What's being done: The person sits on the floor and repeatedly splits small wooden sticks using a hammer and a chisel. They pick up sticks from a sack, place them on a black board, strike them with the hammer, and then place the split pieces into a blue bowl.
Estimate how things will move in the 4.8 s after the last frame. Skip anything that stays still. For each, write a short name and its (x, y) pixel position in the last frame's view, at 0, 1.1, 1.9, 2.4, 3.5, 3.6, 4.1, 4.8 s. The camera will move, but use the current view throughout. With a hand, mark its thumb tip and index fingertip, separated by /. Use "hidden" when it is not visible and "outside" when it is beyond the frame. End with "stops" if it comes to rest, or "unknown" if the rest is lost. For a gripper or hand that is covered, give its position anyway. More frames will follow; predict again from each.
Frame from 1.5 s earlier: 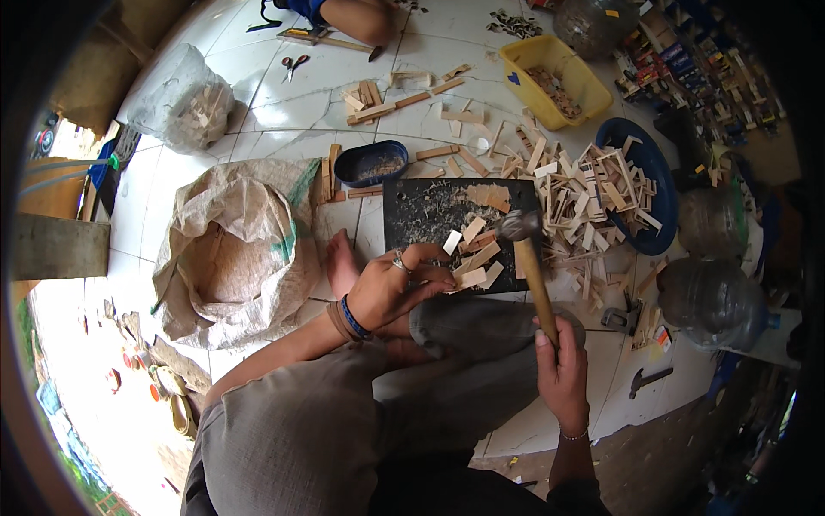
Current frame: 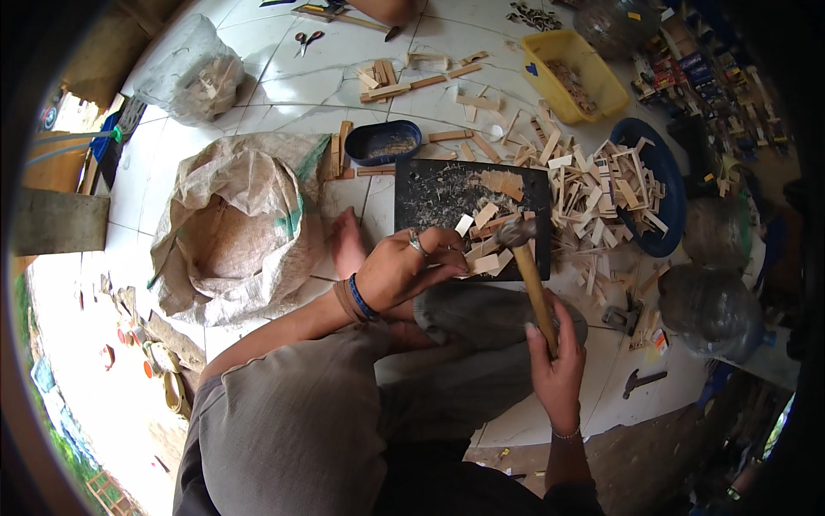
wooden-handled hammer: (532, 284) (525, 224) (527, 230) (525, 227) (517, 223) (517, 223) (504, 223) (498, 251)
joined L-shaped wooden slats: (483, 264) (483, 276) (485, 278) (482, 274) (473, 273) (474, 275) (469, 270) (456, 251)
left hand: (457, 276)/(453, 244) (472, 295)/(478, 268) (468, 297)/(474, 270) (468, 296)/(470, 268) (466, 291)/(468, 265) (466, 293)/(471, 267) (453, 279)/(465, 273) (448, 280)/(456, 270)
right hand: (529, 324)/(545, 292) (502, 264)/(503, 284) (500, 267)/(499, 286) (495, 267)/(490, 280) (489, 266)/(485, 273) (490, 266)/(486, 273) (480, 264)/(480, 269) (466, 285)/(472, 271)

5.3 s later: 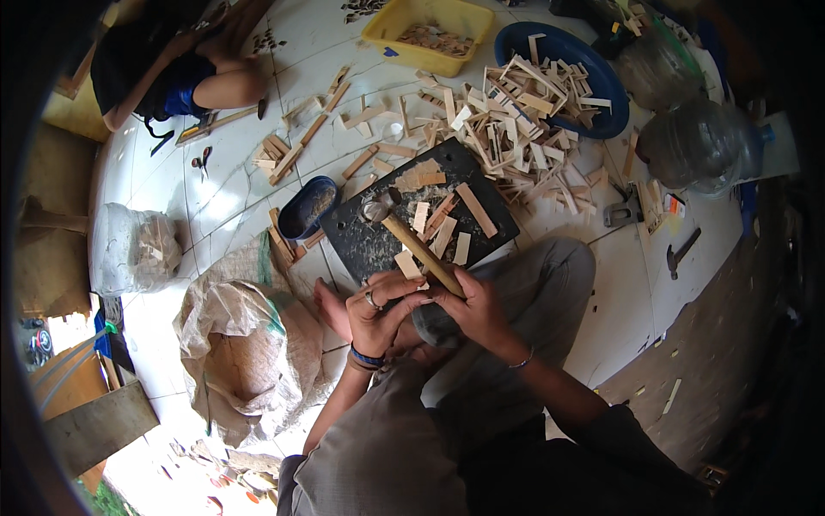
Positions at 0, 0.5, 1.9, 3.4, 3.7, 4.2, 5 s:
wooden-handled hammer: (416, 246) (416, 244) (489, 284) (499, 283) (491, 284) (592, 258) (501, 274)
joined L-shaped wooden slats: (410, 268) (408, 266) (424, 256) (428, 261) (427, 255) stops
left hand: (422, 299)/(418, 285) (420, 297)/(417, 284) (433, 288)/(432, 276) (437, 281)/(412, 258) stops
right hand: (429, 290)/(433, 274) (432, 289)/(431, 272) (551, 312)/(531, 279) (554, 308)/(542, 273) (554, 305)/(532, 278) (568, 301)/(574, 254) (542, 301)/(530, 267)

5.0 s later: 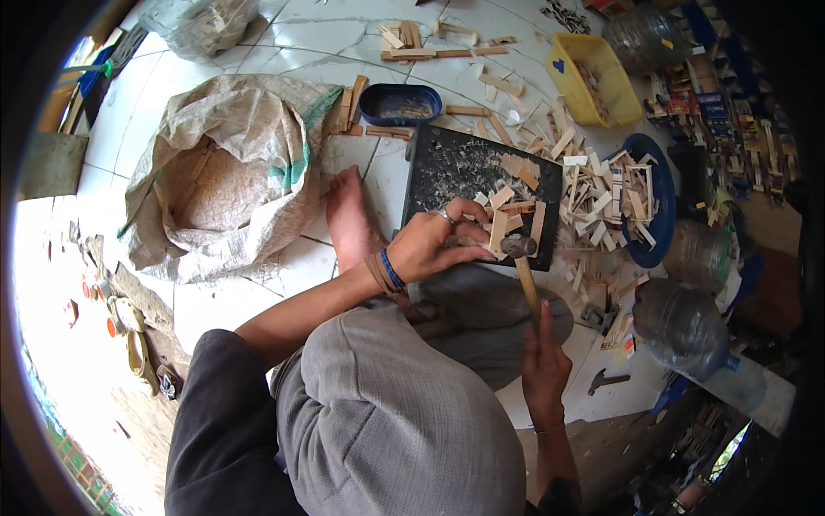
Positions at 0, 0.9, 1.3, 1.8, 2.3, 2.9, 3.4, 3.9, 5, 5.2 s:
wooden-handled hammer: (530, 290) (557, 279) (545, 256) (545, 236) stops
joined L-shaped wooden slats: (498, 236) (499, 234) (512, 222) (432, 183) (430, 213) (429, 195) (428, 196) (435, 198) (484, 254) (483, 252)
short pale wooden slat: (508, 247) (508, 247) (508, 247) (508, 247) (512, 252) (472, 258) (473, 257) (466, 260) (507, 262) (504, 259)
left hand: (483, 255)/(477, 218) (486, 254)/(490, 237) (495, 236)/(498, 226) (428, 216)/(435, 190) (412, 240)/(428, 226) (422, 223)/(425, 212) (417, 254)/(439, 241) (425, 196)/(436, 184) (477, 271)/(483, 246) (478, 271)/(485, 245)
right hand: (528, 333)/(543, 301) (540, 317)/(557, 294) (534, 292)/(548, 272) (526, 274)/(543, 252) (497, 276)/(496, 255) (458, 268)/(465, 255) (452, 255)/(460, 240) (461, 260)/(460, 245) (504, 267)/(499, 255) (503, 264)/(498, 254)

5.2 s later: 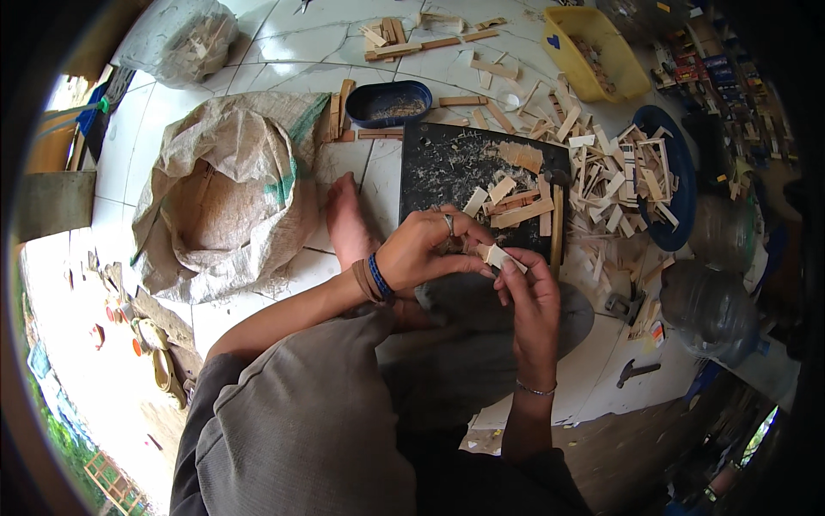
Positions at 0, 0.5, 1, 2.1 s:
left hand: (480, 273)/(485, 244) (483, 273)/(488, 247) (479, 268)/(485, 232) (447, 181)/(483, 152)

